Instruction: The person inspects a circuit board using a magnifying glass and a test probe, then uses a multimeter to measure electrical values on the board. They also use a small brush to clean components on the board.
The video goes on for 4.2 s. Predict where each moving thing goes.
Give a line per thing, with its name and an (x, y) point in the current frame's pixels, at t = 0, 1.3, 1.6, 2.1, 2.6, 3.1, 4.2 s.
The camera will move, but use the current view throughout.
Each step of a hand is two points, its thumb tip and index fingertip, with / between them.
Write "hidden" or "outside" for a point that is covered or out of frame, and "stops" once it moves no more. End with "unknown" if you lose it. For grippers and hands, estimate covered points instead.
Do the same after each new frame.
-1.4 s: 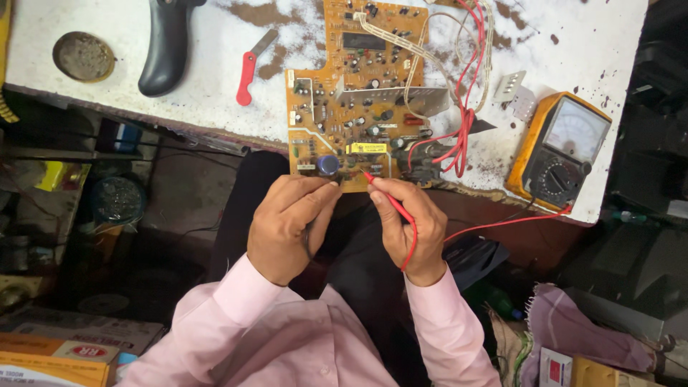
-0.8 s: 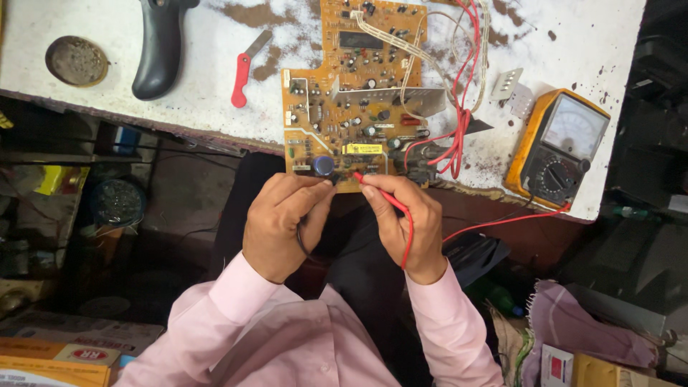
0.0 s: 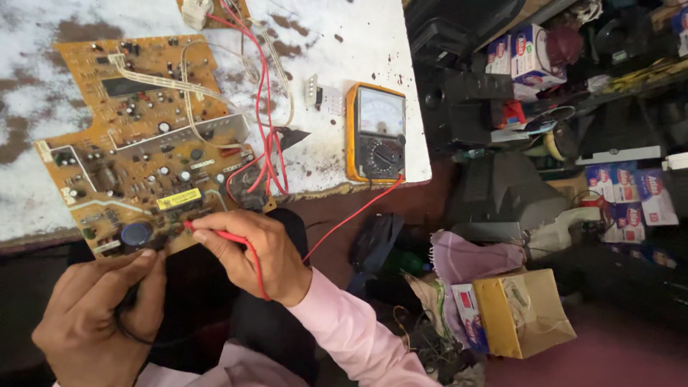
red test probe: (218, 233) (241, 230) (258, 250) (304, 265) (285, 283) (291, 281) hidden
black test probe: (142, 277) (136, 296) (148, 297) (227, 284) (258, 290) (294, 288) hidden
left hand: (157, 262)/(146, 265) (153, 275)/(141, 272) (172, 282)/(150, 281) (247, 307)/(232, 300) (268, 317)/(246, 312) (261, 322)/(249, 308) (211, 326)/(203, 324)
right hand: (200, 235)/(201, 222) (229, 229)/(227, 219) (247, 250)/(246, 241) (289, 263)/(287, 255) (281, 296)/(262, 290) (279, 303)/(271, 293) (348, 215)/(351, 211)

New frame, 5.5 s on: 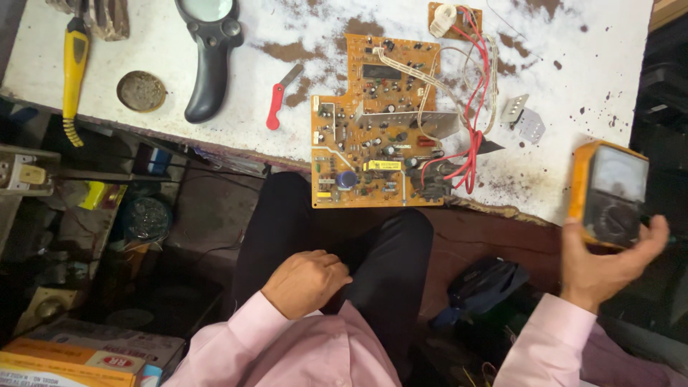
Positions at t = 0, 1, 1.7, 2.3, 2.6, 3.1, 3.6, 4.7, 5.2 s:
left hand: (348, 284)/(336, 280) (341, 284)/(333, 282) (352, 276)/(344, 272) (358, 265)/(357, 254) (365, 232)/(363, 225) (364, 217)/(359, 172) (363, 214)/(375, 158) (365, 209)/(365, 158) (363, 208)/(373, 155)
right hand: (573, 224)/(654, 219) (550, 221)/(622, 213) (549, 226)/(615, 216) (549, 226)/(617, 216) (549, 222)/(622, 213) (548, 222)/(623, 214) (549, 226)/(621, 214) (547, 220)/(623, 208) (537, 241)/(541, 244)

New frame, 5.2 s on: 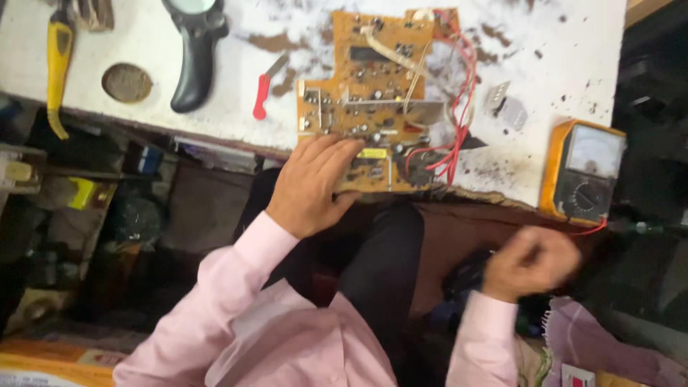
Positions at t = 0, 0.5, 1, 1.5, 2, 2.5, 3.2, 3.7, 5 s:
brown circuit board with wires: (371, 110) (383, 90) (384, 90) (384, 90) (384, 90) (384, 90) (381, 93) (371, 106) (369, 101)
orange toothbrush: hidden hidden hidden hidden hidden (363, 220) (342, 181) (352, 212) (350, 204)
wooden tool drawer: hidden (345, 173) (300, 178) (294, 182) (289, 180) (287, 171) hidden hidden hidden
left hand: (352, 194)/(359, 140) (335, 179)/(327, 126) (276, 230)/(269, 212) (312, 215)/(303, 180) (328, 184)/(307, 159) (322, 154)/(314, 144) (327, 173)/(339, 131) (325, 192)/(337, 150) (330, 193)/(339, 148)
right hand: (522, 225)/(526, 228) (304, 162)/(315, 124) (312, 202)/(318, 192) (285, 157)/(300, 143) (304, 144)/(309, 138) (362, 229)/(355, 218) (334, 210)/(341, 180) (354, 229)/(359, 203) (346, 218)/(345, 218)

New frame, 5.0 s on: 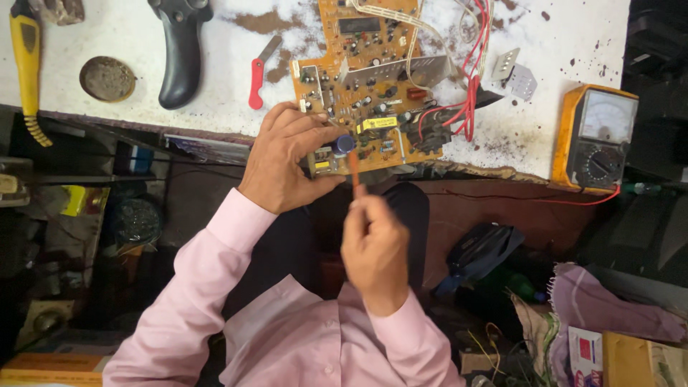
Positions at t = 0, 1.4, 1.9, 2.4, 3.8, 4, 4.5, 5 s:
orange toothbrush: (357, 189) (359, 190) (364, 185) (399, 205) (414, 171) (389, 168) (399, 162) (388, 159)
left hand: (335, 180)/(342, 132) (336, 180)/(342, 132) (337, 178)/(345, 129) (337, 180)/(366, 148) (333, 178)/(351, 139) stops
right hand: (354, 204)/(352, 204) (360, 205)/(360, 202) (369, 209)/(369, 194) (405, 223)/(406, 211) (424, 183)/(426, 171) (402, 176)/(402, 166) (419, 173)/(404, 160) (408, 166)/(394, 161)

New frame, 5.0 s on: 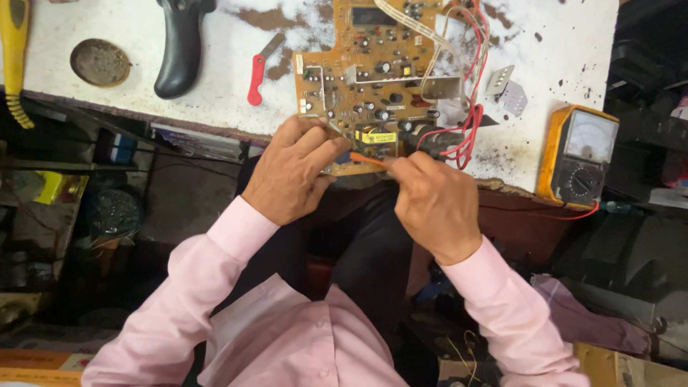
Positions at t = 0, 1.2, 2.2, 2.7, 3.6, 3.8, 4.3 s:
brown circuit board with wires: (375, 87) (373, 88) (371, 90) (371, 84) (372, 71) (378, 74) (372, 85)
orange toothbrush: (383, 164) (382, 167) (384, 180) (378, 186) (377, 161) (378, 179) (395, 190)
right hand: (402, 172)/(388, 167) (398, 173)/(388, 174) (388, 195)/(388, 188) (381, 196)/(383, 195) (378, 169)/(380, 171) (379, 184)/(382, 192) (396, 202)/(400, 194)

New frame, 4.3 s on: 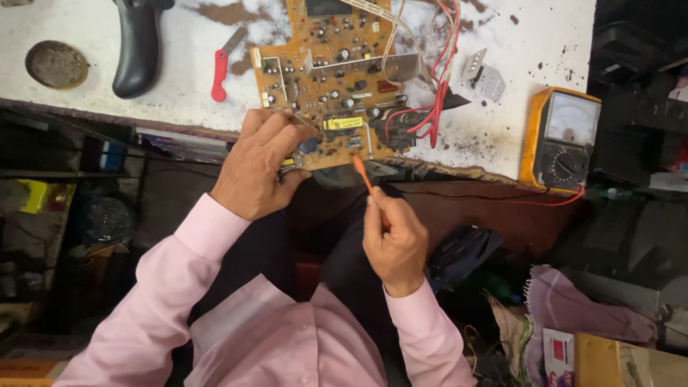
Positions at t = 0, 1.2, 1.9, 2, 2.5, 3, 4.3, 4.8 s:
orange toothbrush: (369, 186) (369, 178) (361, 185) (366, 173) (362, 152) (370, 145) (357, 169) (358, 168)
right hand: (371, 198)/(374, 189) (365, 190)/(367, 192) (361, 194)/(363, 193) (365, 187)/(367, 182) (373, 167)/(370, 153) (372, 159)/(375, 155) (367, 166)/(355, 144) (365, 164)/(359, 135)

